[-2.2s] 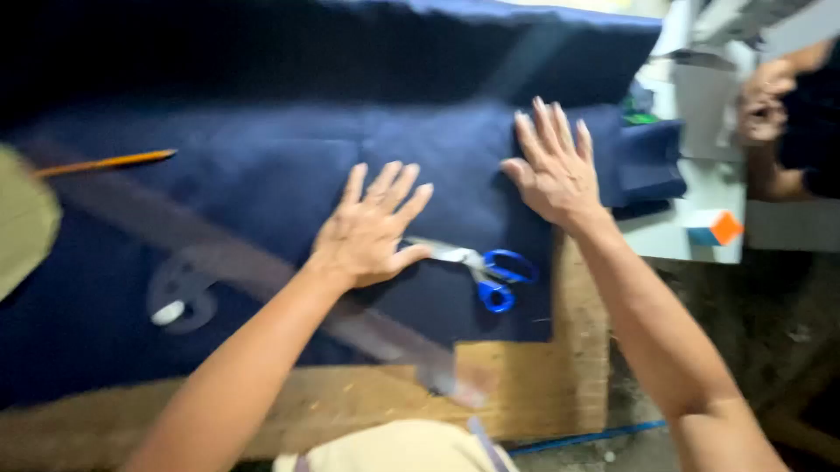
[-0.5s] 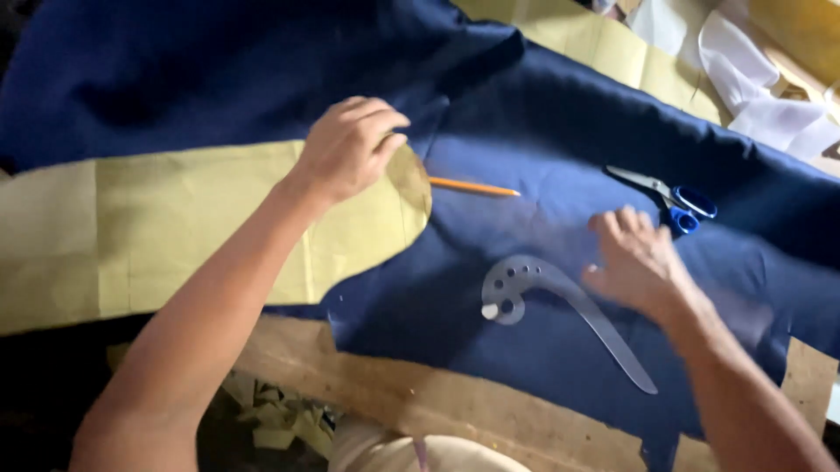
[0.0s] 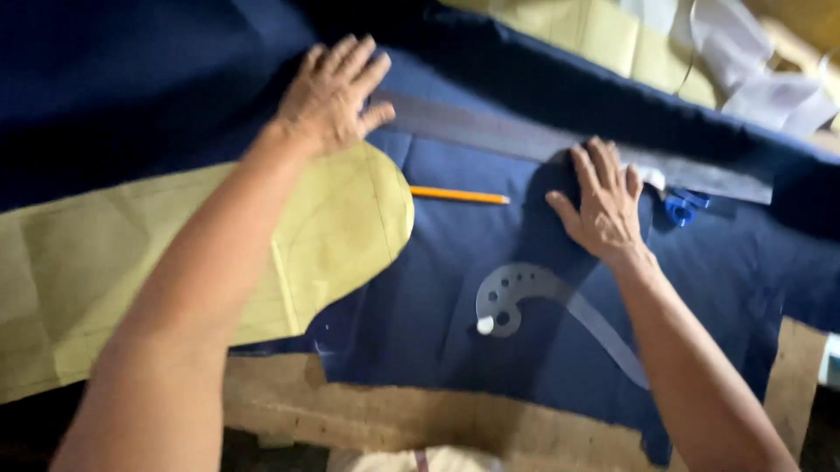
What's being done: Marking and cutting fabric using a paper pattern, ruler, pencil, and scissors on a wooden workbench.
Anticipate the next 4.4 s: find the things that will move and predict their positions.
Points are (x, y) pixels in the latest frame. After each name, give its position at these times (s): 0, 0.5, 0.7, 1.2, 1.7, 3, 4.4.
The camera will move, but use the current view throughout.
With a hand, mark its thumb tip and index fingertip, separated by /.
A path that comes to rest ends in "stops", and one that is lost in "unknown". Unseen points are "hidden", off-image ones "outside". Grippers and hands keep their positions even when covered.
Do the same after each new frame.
clear French curve: (554, 286) (550, 285) (558, 258) (553, 261) (597, 103) stops
orange pencil: (459, 195) (459, 195) (459, 195) (459, 195) (459, 195) outside (769, 430)
yellow paper sleeve pattern: (164, 262) (175, 261) (155, 264) (157, 260) (151, 258) (473, 283) (545, 305)
left hand: (392, 110)/(387, 56) (284, 211)/(264, 142) (295, 229)/(262, 172) (283, 287)/(279, 261) (273, 281)/(272, 263) (683, 455)/(684, 401) (593, 369)/(584, 315)
right hand: (550, 197)/(576, 149) (557, 309)/(575, 283) (570, 276)/(581, 257) (550, 284)/(568, 260) (557, 130)/(570, 103) outside/(809, 345) (801, 409)/(819, 409)

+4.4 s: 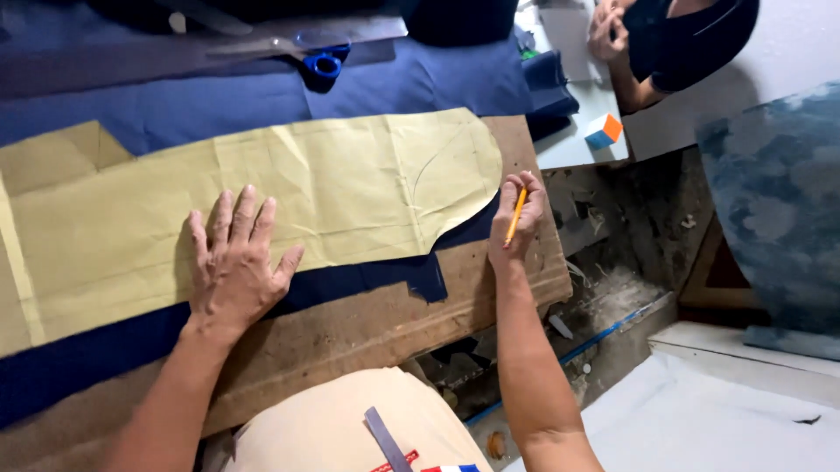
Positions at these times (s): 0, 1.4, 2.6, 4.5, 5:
orange pencil: (516, 216) (467, 278) (487, 216) (469, 252) (439, 259)
yellow paper sleeve pattern: (230, 216) (258, 250) (274, 231) (222, 253) (226, 261)
left hand: (304, 248)/(269, 204) (303, 337)/(269, 257) outside unknown
right hand: (512, 183)/(524, 175) (449, 253)/(437, 248) (469, 211)/(468, 210) (440, 237)/(434, 233) (432, 242)/(431, 229)

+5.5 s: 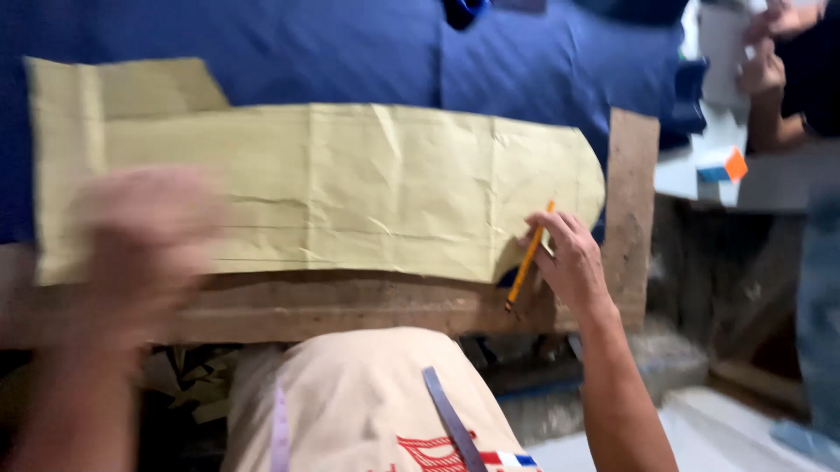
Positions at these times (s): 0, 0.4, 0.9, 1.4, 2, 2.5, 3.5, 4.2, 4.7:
blue-handled scissors: (462, 8) (462, 8) outside (416, 180) stops
long clear straight ruler: (514, 5) (514, 5) (514, 5) outside outside outside outside outside outside
orange pencil: (529, 257) (537, 240) (401, 11) stops
yellow paper sleeve pattern: (315, 190) (325, 191) (311, 190) (292, 185) stops
navy blue satin fabric: (315, 50) (315, 50) (315, 50) outside (237, 2) (237, 2) (237, 2) outside (236, 1)
left hand: (195, 230)/(211, 227) (341, 215)/(334, 191) (345, 212)/(336, 187) (339, 208)/(333, 187) (343, 220)/(330, 179) (342, 220)/(319, 175) (338, 212)/(322, 167) (347, 225)/(332, 174) (345, 219)/(327, 170)
right hand: (529, 243)/(529, 227) (531, 224)/(527, 201) outside outside (473, 15)/(478, 8) (422, 95)/(419, 82) outside outside outside

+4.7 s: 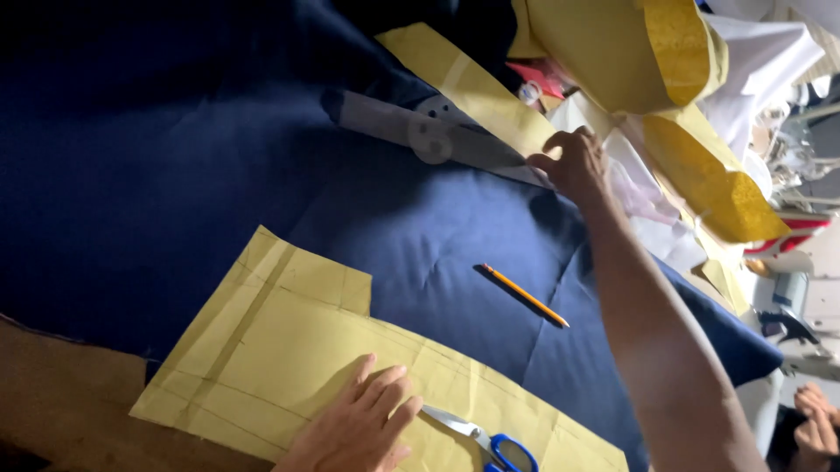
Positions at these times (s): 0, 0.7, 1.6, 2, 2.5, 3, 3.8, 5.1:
long clear straight ruler: (472, 148) (486, 154) (361, 380) (352, 370) (346, 353) (352, 337) (338, 355) (319, 350)
small white tailor's chalk: hidden hidden hidden (472, 335) (462, 306) (404, 265) (360, 249) (287, 245)
navy blue satin fabric: (400, 216) (387, 204) stops
left hand: (402, 445)/(415, 402) (406, 449)/(409, 395) (361, 414)/(353, 337) (342, 405)/(336, 333) (328, 395)/(319, 316) (327, 393)/(318, 315) (309, 391)/(291, 323) (293, 392)/(283, 322)
right hand: (530, 155)/(544, 149) (543, 169)/(553, 165) (405, 364)/(406, 324) (470, 337)/(461, 318) (459, 314)/(447, 301) (405, 265)/(402, 266) (360, 249)/(359, 246) (285, 241)/(286, 238)

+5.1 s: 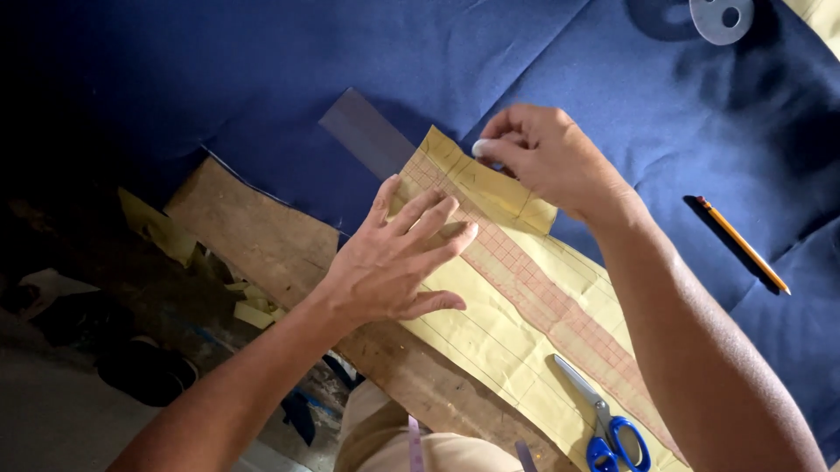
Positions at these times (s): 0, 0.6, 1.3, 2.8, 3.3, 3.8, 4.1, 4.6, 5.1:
long clear straight ruler: (518, 278) (510, 270) (513, 271) (521, 253) (534, 266) (534, 266) (534, 266) (534, 266) (549, 272)
small white tailor's chalk: (482, 148) (471, 157) (458, 167) hidden hidden hidden hidden hidden hidden
left hand: (471, 309)/(465, 234) (472, 308)/(465, 234) (470, 305)/(466, 235) (508, 313)/(501, 230) (509, 317)/(503, 233) (547, 355)/(547, 272) (549, 359)/(553, 273) (551, 359)/(560, 274) (559, 357)/(562, 274)
right hand: (482, 144)/(481, 139) (479, 160)/(472, 153) (463, 168)/(456, 169) (482, 171)/(471, 177) (523, 200)/(520, 210) (546, 204)/(533, 214) (551, 210)/(534, 213) (541, 209)/(532, 214) (535, 197)/(518, 201)

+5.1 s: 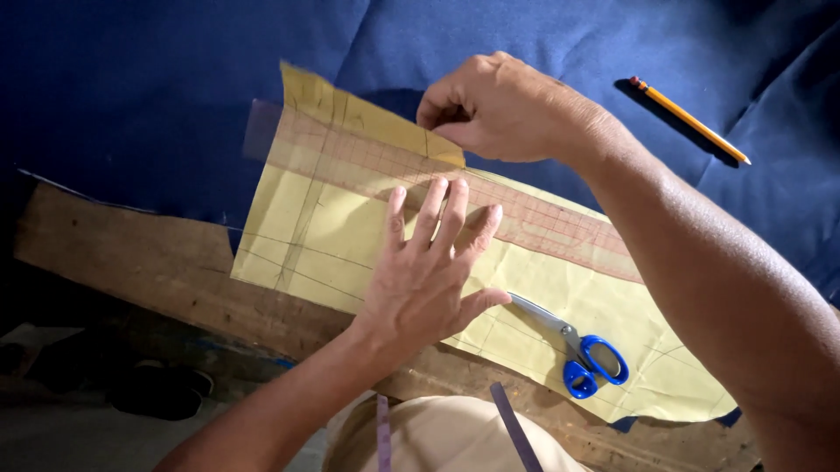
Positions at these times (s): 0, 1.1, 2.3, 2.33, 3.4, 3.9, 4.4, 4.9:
long clear straight ruler: (486, 207) (511, 220) (517, 222) (518, 222) (566, 240) (571, 243) (588, 250) (597, 253)
small white tailor's chalk: hidden (488, 165) (524, 185) (525, 185) (565, 203) (601, 217) (595, 218) hidden
left hand: (511, 297)/(495, 206) (531, 306)/(514, 219) (548, 319)/(539, 234) (548, 318)/(540, 233) (574, 327)/(584, 243) (611, 350)/(621, 265) (616, 350)/(627, 270) (637, 361)/(629, 276)
right hand: (443, 127)/(428, 135) (490, 157)/(494, 162) (531, 175)/(528, 183) (532, 174)/(527, 183) (578, 194)/(573, 205) (611, 211)/(597, 212) (607, 210)/(596, 210) (644, 227)/(634, 230)

